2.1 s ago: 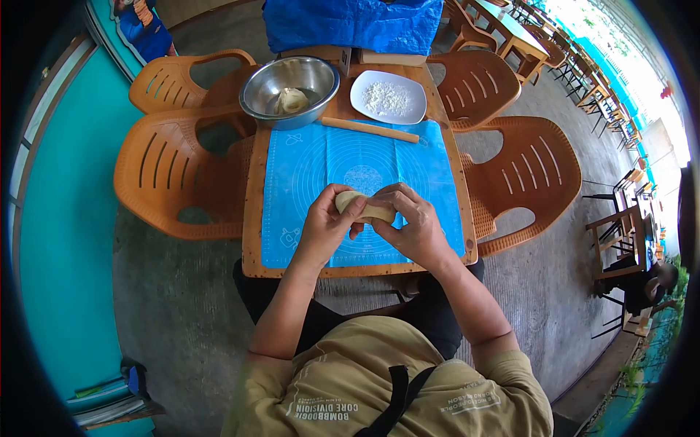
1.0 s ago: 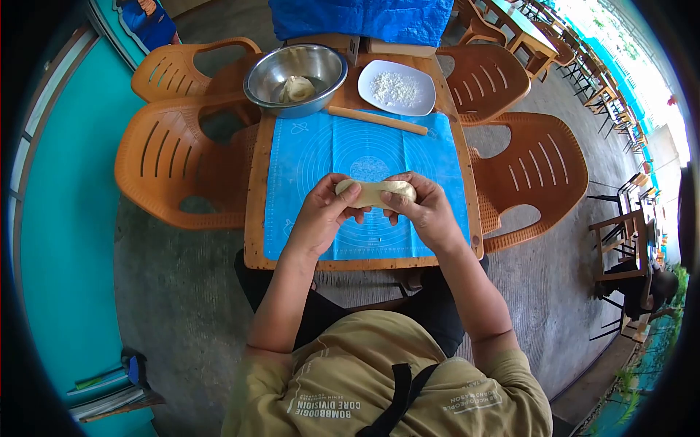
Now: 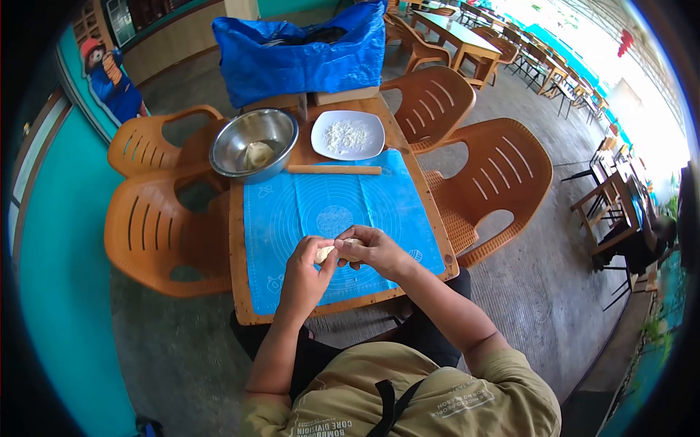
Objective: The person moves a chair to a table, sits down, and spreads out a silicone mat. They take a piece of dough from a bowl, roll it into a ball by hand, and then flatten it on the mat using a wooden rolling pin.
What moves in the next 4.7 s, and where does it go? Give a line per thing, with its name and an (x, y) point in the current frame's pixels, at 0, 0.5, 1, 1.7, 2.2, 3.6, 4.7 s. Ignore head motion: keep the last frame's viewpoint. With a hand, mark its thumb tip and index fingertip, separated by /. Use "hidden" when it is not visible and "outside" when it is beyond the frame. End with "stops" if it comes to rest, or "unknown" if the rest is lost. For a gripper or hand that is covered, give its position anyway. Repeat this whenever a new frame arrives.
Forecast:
pale dough piece: (337, 249) (341, 248) (353, 243) (396, 210) (385, 218) hidden (270, 272)
small pale dough lump: hidden hidden hidden (240, 147) hidden (256, 147) (256, 147)
left hand: (336, 249)/(331, 241) (330, 242)/(329, 237) (338, 253)/(335, 238) (237, 147)/(238, 146) (261, 139)/(257, 139) (322, 235)/(348, 215) (257, 250)/(273, 239)
right hand: (339, 240)/(338, 244) (345, 239)/(346, 237) (350, 235)/(348, 233) (408, 193)/(390, 195) (393, 218)/(386, 205) (311, 268)/(307, 228) (369, 120)/(358, 128)

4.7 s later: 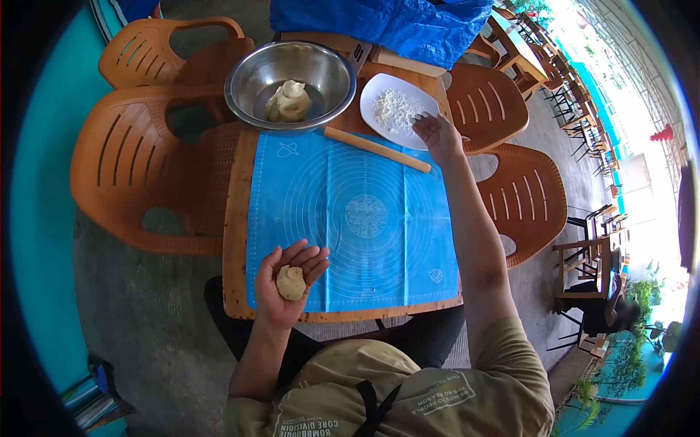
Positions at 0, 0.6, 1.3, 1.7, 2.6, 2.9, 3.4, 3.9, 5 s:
pale dough piece: (291, 283) (291, 312) (288, 317) (287, 310) (285, 298) (288, 311) (290, 331) (286, 330) (280, 317)
left hand: (274, 246)/(302, 239) (275, 278)/(301, 272) (271, 283)/(296, 281) (272, 278)/(293, 274) (269, 264)/(291, 259) (272, 279)/(295, 274) (275, 299)/(295, 296) (268, 297)/(291, 295) (265, 284)/(284, 280)
right hand: (439, 110)/(422, 112) (387, 200)/(386, 200) (373, 223)/(375, 220) (362, 215)/(361, 202) (438, 137)/(427, 139) (424, 191)/(420, 188) (420, 224)/(421, 222) (400, 229)/(404, 228) (349, 238)/(370, 210)

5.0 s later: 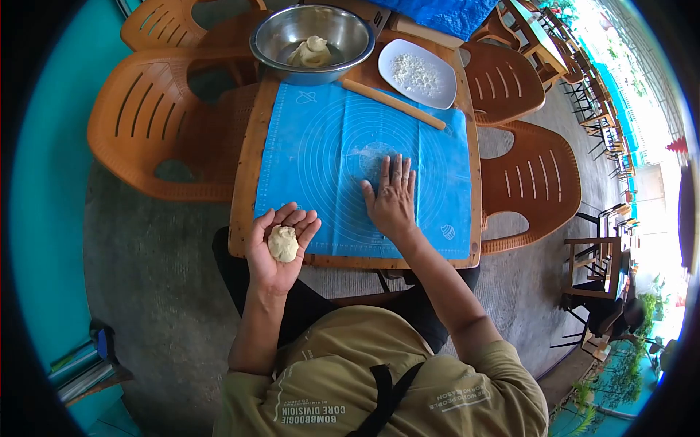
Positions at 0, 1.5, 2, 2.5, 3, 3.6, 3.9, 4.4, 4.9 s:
pale dough piece: (283, 244) (299, 236) (286, 233) (287, 233) (292, 235) (296, 238) stops
left hand: (272, 208)/(292, 203) (289, 204)/(308, 201) (276, 205)/(292, 201) (277, 204)/(294, 201) (285, 206)/(299, 204) (289, 208)/(303, 206) stops
right hand: (362, 180)/(384, 155) (401, 178)/(418, 153) (341, 185)/(351, 154) (429, 209)/(430, 200) (425, 214)/(428, 211) (420, 219)/(423, 215) (454, 185)/(458, 178) (445, 149)/(447, 137) (424, 161)/(424, 145)

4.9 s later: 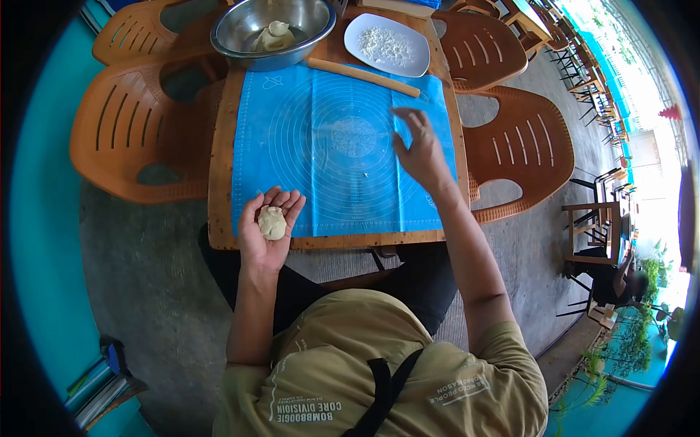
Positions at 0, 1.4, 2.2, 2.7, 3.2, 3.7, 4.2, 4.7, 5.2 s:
pale dough piece: (271, 223) (276, 220) (313, 200) hidden hidden hidden hidden hidden hidden
left hand: (260, 192)/(276, 187) (263, 187)/(281, 182) (282, 151)/(324, 129) (316, 162)/(373, 139) (296, 167)/(338, 125) (307, 162)/(337, 114) (350, 167)/(385, 130) (388, 193)/(409, 147) (339, 176)/(379, 130)
right hand: (396, 129)/(393, 112) (373, 250)/(371, 243) (319, 228)/(318, 171) (332, 209)/(336, 141) (331, 200)/(335, 138) (346, 220)/(353, 151) (375, 234)/(383, 145) unknown

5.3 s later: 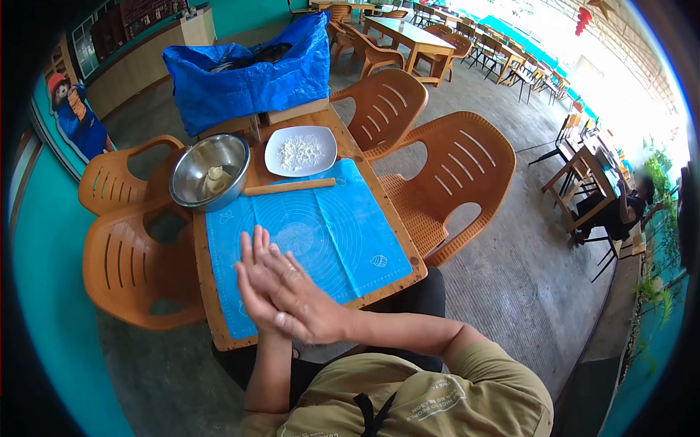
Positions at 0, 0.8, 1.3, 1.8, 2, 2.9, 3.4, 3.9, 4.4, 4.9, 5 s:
pale dough piece: hidden hidden hidden hidden hidden hidden (302, 268) (301, 276) (300, 284) (289, 280) (286, 280)
left hand: (234, 269)/(252, 232) (236, 267)/(250, 231) (258, 266)/(262, 232) (277, 281)/(289, 245) (241, 269)/(260, 232) (294, 259)/(299, 235) (277, 250)/(299, 236) (270, 265)/(290, 250) (288, 271)/(301, 262) (240, 358)/(289, 312) (258, 393)/(283, 332)
right hand: (275, 307)/(258, 258) (271, 307)/(255, 255) (277, 292)/(265, 247) (281, 271)/(272, 219) (273, 298)/(255, 250) (278, 268)/(267, 222) (329, 231)/(308, 211) (292, 292)/(281, 262) (299, 246)/(296, 222) (316, 192)/(314, 178) (315, 191)/(312, 177)

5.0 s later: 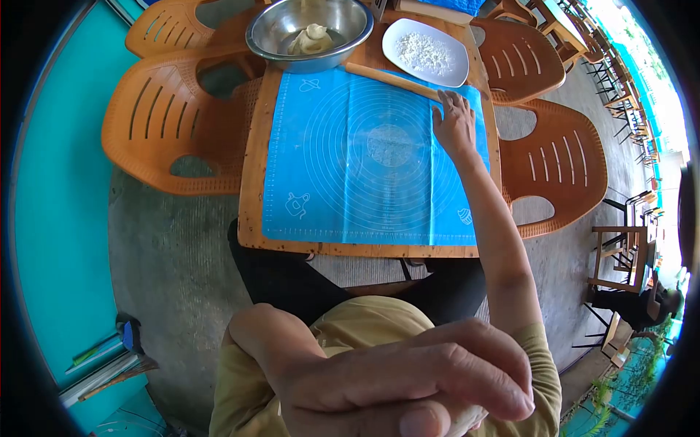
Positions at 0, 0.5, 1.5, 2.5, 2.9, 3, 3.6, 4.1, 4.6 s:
pale dough piece: (371, 199) (359, 190) (392, 173) stops
wooden rolling pin: (395, 81) (392, 85) (435, 133) (395, 171) stops
left hand: outside/(490, 408) (373, 184)/(373, 164) (406, 184)/(402, 154) (375, 137)/(362, 125) (371, 140)/(359, 128) (371, 141)/(360, 129) (372, 142)/(361, 129) (369, 141)/(353, 117) (368, 133)/(354, 110)
right hand: (437, 104)/(441, 88) (428, 99)/(431, 84) (470, 169)/(478, 159) (437, 189)/(440, 175) (435, 188)/(437, 173) (433, 189)/(435, 172) (427, 181)/(429, 157) (425, 175)/(429, 150) (425, 167)/(429, 143)

